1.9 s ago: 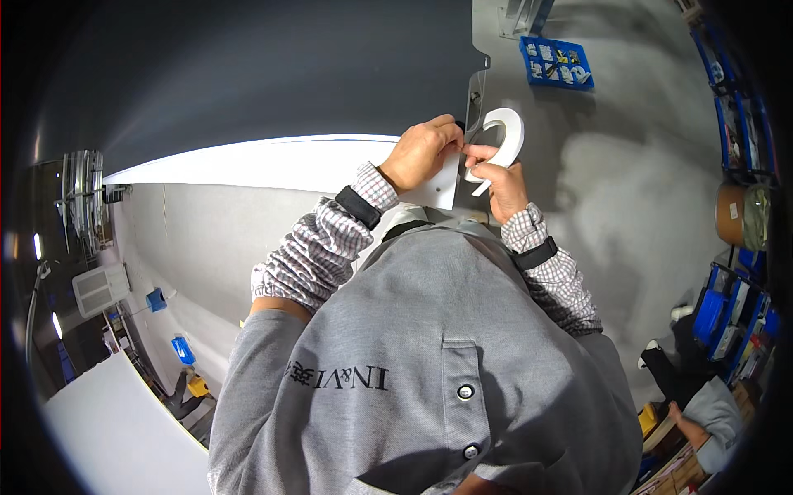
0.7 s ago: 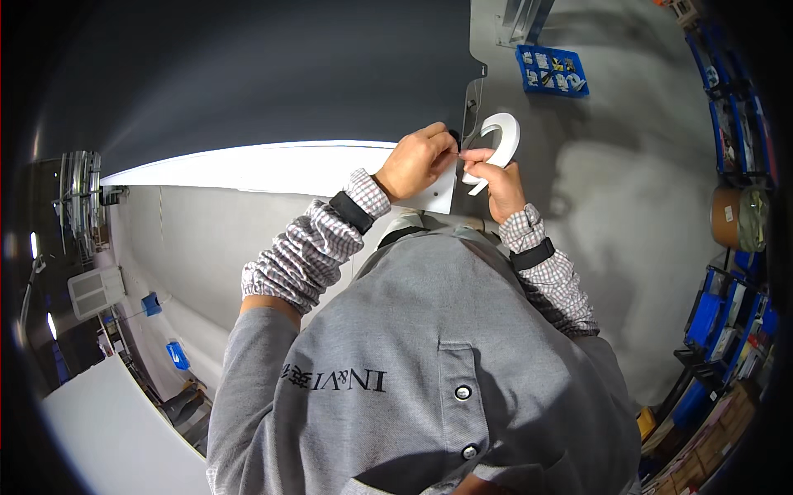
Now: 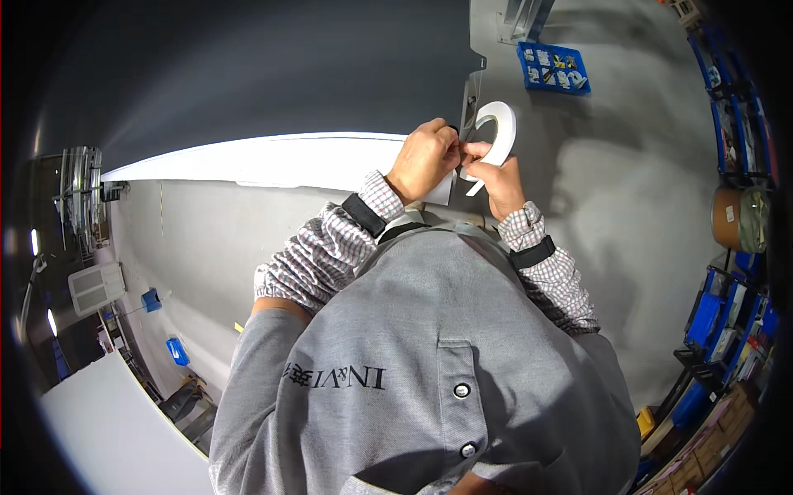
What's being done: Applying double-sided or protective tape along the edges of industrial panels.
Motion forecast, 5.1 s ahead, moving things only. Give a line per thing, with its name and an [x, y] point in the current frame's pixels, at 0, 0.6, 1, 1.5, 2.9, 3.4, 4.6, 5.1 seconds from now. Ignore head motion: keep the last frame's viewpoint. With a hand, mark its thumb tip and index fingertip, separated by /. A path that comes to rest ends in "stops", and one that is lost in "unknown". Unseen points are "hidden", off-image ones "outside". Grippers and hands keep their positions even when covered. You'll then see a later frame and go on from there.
white tape roll: [491, 137] [491, 144] [489, 142] [491, 144] [494, 137] [472, 145] [475, 49] [487, 61]
white tape backing strip: [278, 136] [278, 136] [278, 136] [278, 136] [282, 130] [282, 130] [191, 159] [217, 263]
left hand: [454, 153]/[452, 147] [446, 154]/[444, 148] [446, 147]/[445, 142] [446, 148]/[446, 143] [448, 140]/[444, 135] [445, 136]/[442, 132] [408, 108]/[414, 108] [210, 397]/[214, 396]
right hand: [469, 168]/[461, 150] [469, 161]/[463, 151] [468, 165]/[459, 151] [471, 167]/[461, 148] [474, 165]/[469, 145] [475, 171]/[467, 148] [455, 90]/[465, 76] [472, 102]/[481, 86]

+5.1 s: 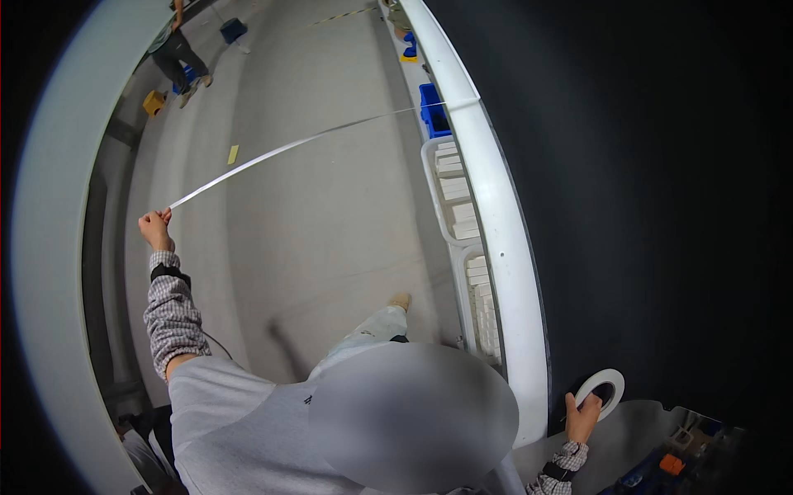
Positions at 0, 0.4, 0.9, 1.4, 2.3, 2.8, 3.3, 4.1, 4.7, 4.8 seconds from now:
white tape roll: [598, 395] [591, 268] [472, 16] [521, 88] outside outside outside outside outside outside
white tape backing strip: [310, 139] [433, 105] [379, 74] [317, 12] outside outside outside outside outside outside
left hand: [153, 202]/[155, 204] [407, 120]/[402, 92] [338, 67]/[360, 65] outside outside outside outside outside outside outside
right hand: [568, 393]/[580, 393] [546, 285]/[566, 284] [436, 53]/[464, 46] [480, 110]/[508, 109] outside outside outside outside outside outside

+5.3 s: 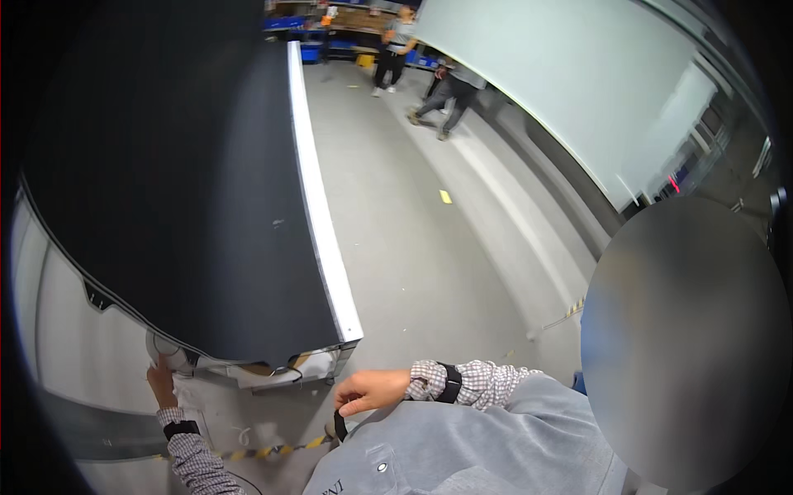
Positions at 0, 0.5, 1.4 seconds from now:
white tape backing strip: [229, 439] [201, 456] [476, 311]
left hand: [160, 354]/[161, 361] [190, 462]/[179, 464] [475, 324]/[475, 321]
right hand: [343, 415]/[344, 409] [457, 386]/[449, 383] [490, 299]/[491, 303]

